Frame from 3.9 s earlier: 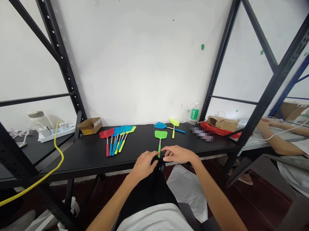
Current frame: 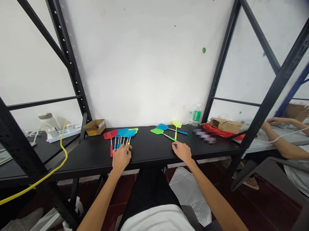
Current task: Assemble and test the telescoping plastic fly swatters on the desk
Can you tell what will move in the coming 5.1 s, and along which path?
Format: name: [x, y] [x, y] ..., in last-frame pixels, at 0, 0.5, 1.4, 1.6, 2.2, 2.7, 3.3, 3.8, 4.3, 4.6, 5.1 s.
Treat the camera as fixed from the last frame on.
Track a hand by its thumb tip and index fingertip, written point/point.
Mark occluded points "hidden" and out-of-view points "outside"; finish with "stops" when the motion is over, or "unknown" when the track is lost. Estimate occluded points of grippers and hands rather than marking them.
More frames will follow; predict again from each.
blue telescoping fly swatter: [128, 139] [127, 138] [128, 139] [131, 139] [136, 130] [155, 138] [154, 138] [157, 141] [157, 138] stops
left hand: [127, 151]/[131, 148] [127, 150]/[127, 145] [127, 149]/[127, 143] [127, 149]/[128, 143] [128, 142]/[131, 137] [142, 145]/[145, 143] [138, 143]/[139, 141] [136, 142]/[138, 141] [134, 142]/[136, 140] [136, 143]/[135, 139] [138, 144]/[137, 141]
right hand: [174, 145]/[173, 145] [174, 145]/[173, 145] [174, 145]/[173, 146] [174, 145]/[173, 146] [174, 144]/[172, 144] [180, 133]/[180, 129] [183, 137]/[181, 130] [184, 138]/[187, 137] [186, 135]/[184, 133] [186, 132]/[185, 131] [188, 130]/[186, 128]

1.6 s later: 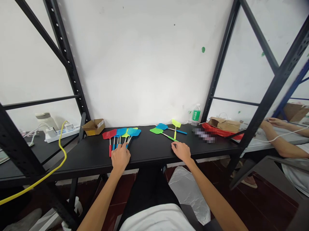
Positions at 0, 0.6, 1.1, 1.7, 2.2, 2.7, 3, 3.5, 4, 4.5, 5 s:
blue telescoping fly swatter: [130, 139] [135, 130] [154, 137] [153, 138] [156, 141] [156, 138] stops
left hand: [126, 149]/[127, 143] [127, 141]/[130, 136] [141, 145]/[144, 143] [137, 143]/[138, 140] [135, 142]/[137, 140] [133, 142]/[135, 140] [135, 143]/[134, 139] [137, 144]/[136, 141] [132, 140]/[135, 144] [134, 142]/[133, 140] [135, 143]/[134, 140]
right hand: [173, 145]/[172, 145] [173, 143]/[172, 143] [180, 132]/[179, 129] [183, 136]/[180, 129] [183, 138]/[186, 136] [185, 134]/[183, 132] [186, 131]/[184, 131] [187, 130]/[185, 128] [188, 130]/[188, 128] [188, 130]/[188, 128] [189, 128]/[189, 127]

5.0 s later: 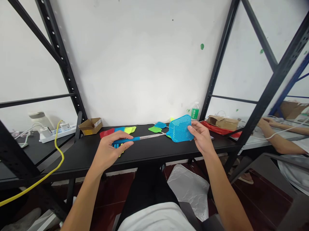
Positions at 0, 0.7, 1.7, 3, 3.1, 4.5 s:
blue telescoping fly swatter: [154, 135] [155, 136] [160, 153] [159, 151] [159, 151] [164, 142]
left hand: [132, 142]/[132, 140] [133, 142]/[132, 141] [142, 159]/[144, 159] [144, 159]/[147, 155] [143, 159]/[147, 155] [153, 152]/[152, 153]
right hand: [188, 127]/[188, 125] [188, 127]/[189, 125] [185, 149]/[174, 144] [182, 146]/[172, 141] [181, 146]/[172, 141] [173, 136]/[166, 139]

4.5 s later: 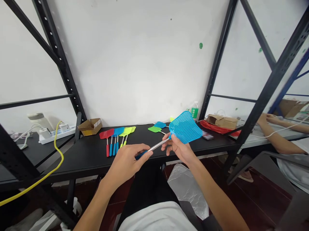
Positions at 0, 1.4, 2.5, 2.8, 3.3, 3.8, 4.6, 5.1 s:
blue telescoping fly swatter: [163, 142] [158, 167] [165, 153] [170, 153] [177, 153] [159, 144] [162, 143] [160, 145]
left hand: [152, 152]/[151, 152] [164, 156]/[160, 175] [167, 149]/[164, 166] [171, 156]/[166, 173] [175, 160]/[167, 179] [148, 144]/[155, 162] [156, 148]/[155, 161] [147, 151]/[149, 149]
right hand: [172, 136]/[165, 139] [160, 148]/[165, 161] [169, 132]/[175, 144] [172, 130]/[179, 141] [180, 127]/[185, 138] [182, 129]/[183, 143] [162, 140]/[157, 140] [174, 130]/[176, 145]

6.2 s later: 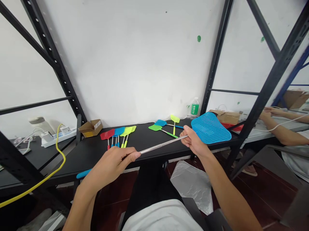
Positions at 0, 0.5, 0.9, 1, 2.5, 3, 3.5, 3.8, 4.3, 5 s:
blue telescoping fly swatter: [161, 145] [159, 139] [156, 140] [156, 140] [148, 138] [148, 137] [148, 139] [143, 141] [141, 134] [166, 140]
left hand: [138, 154]/[127, 165] [122, 151]/[116, 159] unknown
right hand: [184, 126]/[191, 141] [199, 120]/[205, 134] [199, 119]/[202, 135] [202, 118]/[201, 136] [190, 134]/[186, 119] [216, 128]/[223, 110] [222, 124]/[217, 120] [215, 128]/[209, 127] [208, 118]/[202, 117] [181, 128]/[185, 148]

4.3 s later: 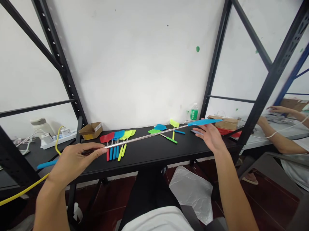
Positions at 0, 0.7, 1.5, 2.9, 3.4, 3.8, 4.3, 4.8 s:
blue telescoping fly swatter: [141, 138] [166, 144] [169, 144] [141, 140] [138, 140] [141, 139] [148, 139] [154, 143]
left hand: [107, 150]/[105, 149] [136, 152]/[134, 149] [125, 156]/[125, 156] [88, 136]/[93, 149] [79, 138]/[82, 149] [75, 139]/[77, 150] [71, 140]/[70, 145] [76, 140]/[70, 141]
right hand: [207, 124]/[201, 122] [180, 133]/[184, 152] [188, 133]/[198, 149] [200, 122]/[194, 134] [208, 120]/[208, 135] [214, 120]/[216, 134] [223, 121]/[222, 134] [230, 123]/[226, 133]

